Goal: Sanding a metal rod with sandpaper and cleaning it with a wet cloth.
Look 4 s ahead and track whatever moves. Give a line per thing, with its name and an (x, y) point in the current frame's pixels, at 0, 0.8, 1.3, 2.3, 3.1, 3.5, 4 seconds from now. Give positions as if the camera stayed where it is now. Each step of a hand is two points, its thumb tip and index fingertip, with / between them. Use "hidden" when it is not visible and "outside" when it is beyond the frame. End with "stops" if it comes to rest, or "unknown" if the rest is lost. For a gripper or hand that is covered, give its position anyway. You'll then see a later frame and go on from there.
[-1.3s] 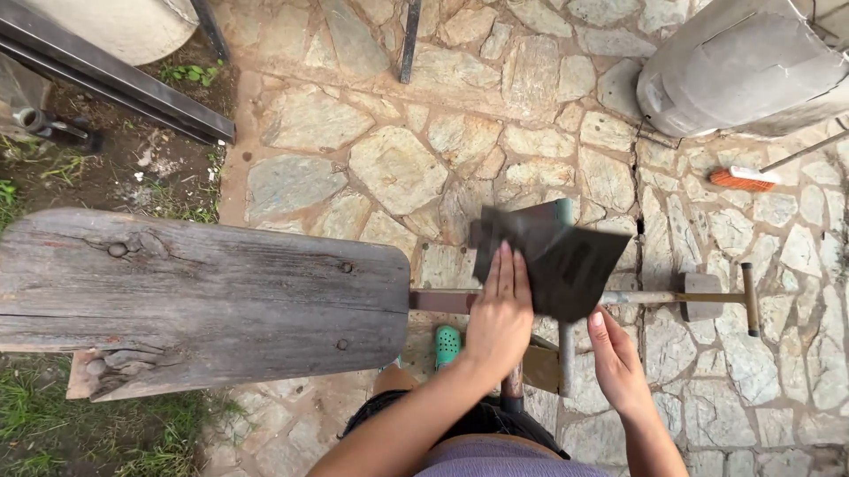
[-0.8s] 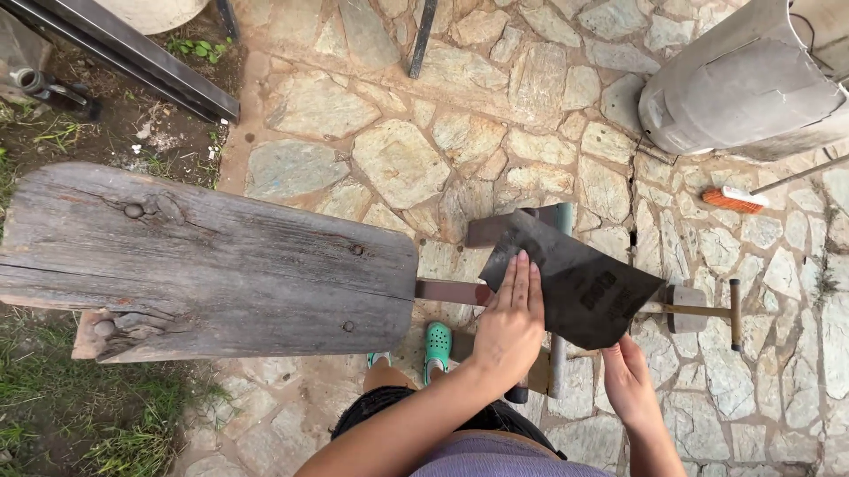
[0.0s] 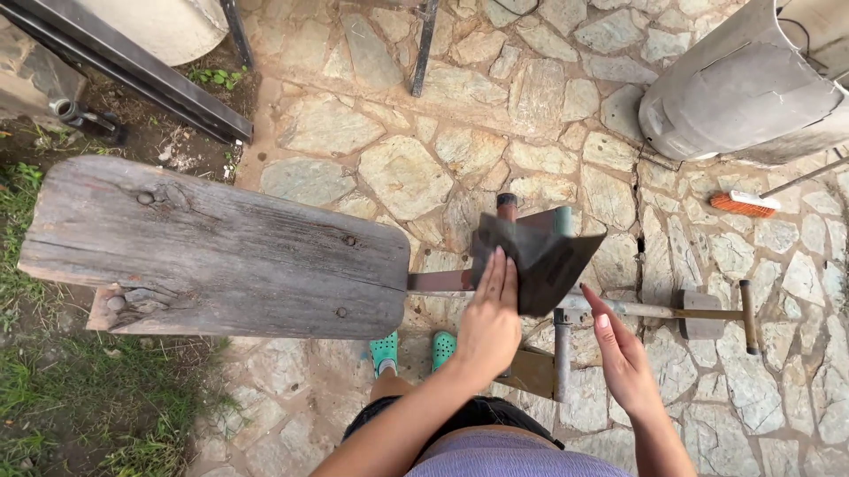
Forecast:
dark sandpaper sheet: (535, 261) (488, 231) (522, 220) (541, 328) (781, 460) outside outside
left hand: (499, 303)/(511, 261) (468, 253)/(477, 234) (493, 247)/(505, 224) (523, 348)/(526, 347) (755, 474)/(772, 467) outside outside
right hand: (598, 321)/(585, 290) (692, 370)/(682, 334) (698, 393)/(678, 351) outside/(634, 464) outside outside outside

